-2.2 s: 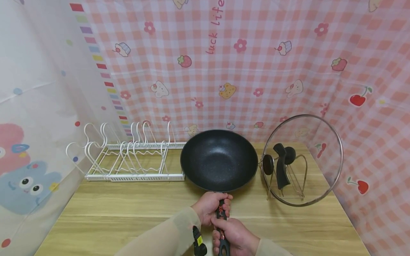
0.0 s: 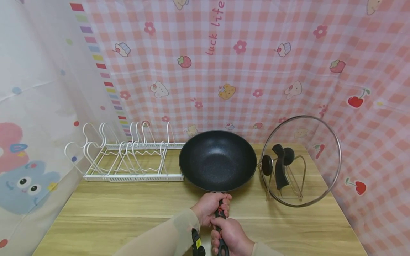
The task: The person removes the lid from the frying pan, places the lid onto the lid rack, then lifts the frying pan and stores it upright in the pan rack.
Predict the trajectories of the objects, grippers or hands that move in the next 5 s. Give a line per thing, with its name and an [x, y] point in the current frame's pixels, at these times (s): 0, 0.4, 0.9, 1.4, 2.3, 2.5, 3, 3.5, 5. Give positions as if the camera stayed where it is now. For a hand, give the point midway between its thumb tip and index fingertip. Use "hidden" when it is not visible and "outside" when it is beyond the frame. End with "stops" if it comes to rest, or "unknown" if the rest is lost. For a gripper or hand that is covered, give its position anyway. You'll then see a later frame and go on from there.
black frying pan: [218, 163] [218, 163] [218, 162] [217, 161] [217, 157] [217, 156] [217, 154] [217, 154] [216, 150]
left hand: [227, 193] [227, 193] [227, 192] [227, 191] [226, 189] [226, 189] [227, 187] [227, 187] [227, 184]

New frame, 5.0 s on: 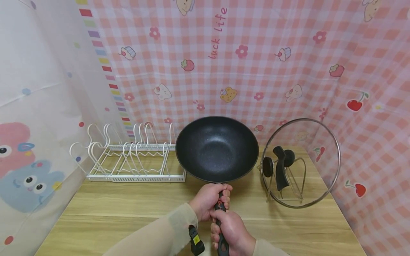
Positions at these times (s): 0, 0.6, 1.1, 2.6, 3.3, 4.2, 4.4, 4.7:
black frying pan: [217, 151] [217, 150] [217, 149] [215, 145] [213, 144] stops

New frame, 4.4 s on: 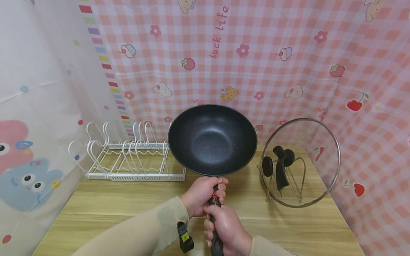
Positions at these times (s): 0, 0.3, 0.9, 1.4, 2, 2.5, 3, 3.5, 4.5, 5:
black frying pan: [213, 142] [212, 142] [210, 140] [208, 139] [207, 138] [205, 137] [203, 136] [200, 134] [193, 134] [190, 133]
left hand: [223, 178] [223, 178] [222, 177] [220, 176] [219, 175] [217, 175] [215, 174] [213, 173] [208, 171] [205, 171]
right hand: [204, 208] [203, 208] [202, 208] [200, 207] [199, 208] [197, 207] [196, 206] [194, 204] [188, 205] [186, 204]

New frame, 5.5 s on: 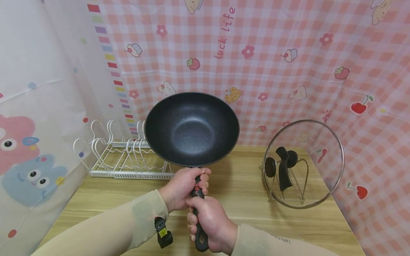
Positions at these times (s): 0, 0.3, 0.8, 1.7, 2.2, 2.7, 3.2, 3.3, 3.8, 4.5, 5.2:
black frying pan: [192, 132] [190, 130] [186, 130] [179, 129] [175, 128] [172, 128] [169, 128] [168, 127] [164, 127] [159, 127] [151, 127]
left hand: [207, 169] [206, 168] [202, 168] [195, 167] [191, 166] [188, 166] [185, 167] [185, 166] [181, 166] [176, 166] [171, 167]
right hand: [188, 203] [186, 202] [182, 199] [173, 198] [169, 199] [166, 198] [165, 198] [165, 198] [162, 197] [156, 198] [151, 200]

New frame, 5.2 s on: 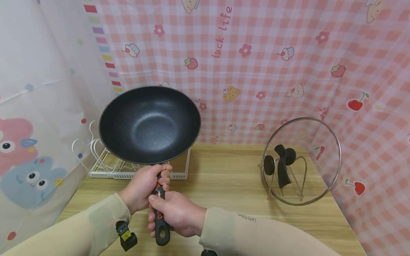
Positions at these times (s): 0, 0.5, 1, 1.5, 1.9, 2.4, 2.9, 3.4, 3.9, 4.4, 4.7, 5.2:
black frying pan: [150, 127] [146, 126] [140, 125] [134, 125] [131, 125] [128, 125] [125, 126] [122, 126] [119, 125] [117, 123] [115, 122] [114, 121]
left hand: [170, 166] [168, 166] [165, 164] [161, 163] [160, 163] [158, 163] [155, 164] [153, 164] [151, 164] stops
right hand: [150, 199] [148, 199] [145, 200] [143, 204] [143, 206] [144, 205] [143, 206] stops

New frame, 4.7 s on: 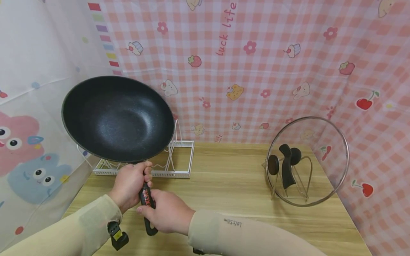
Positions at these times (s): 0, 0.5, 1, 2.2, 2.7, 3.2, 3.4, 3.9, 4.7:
black frying pan: [119, 121] [117, 119] [117, 118] [123, 114] [127, 112] [130, 111] [132, 111] [134, 111] [139, 115]

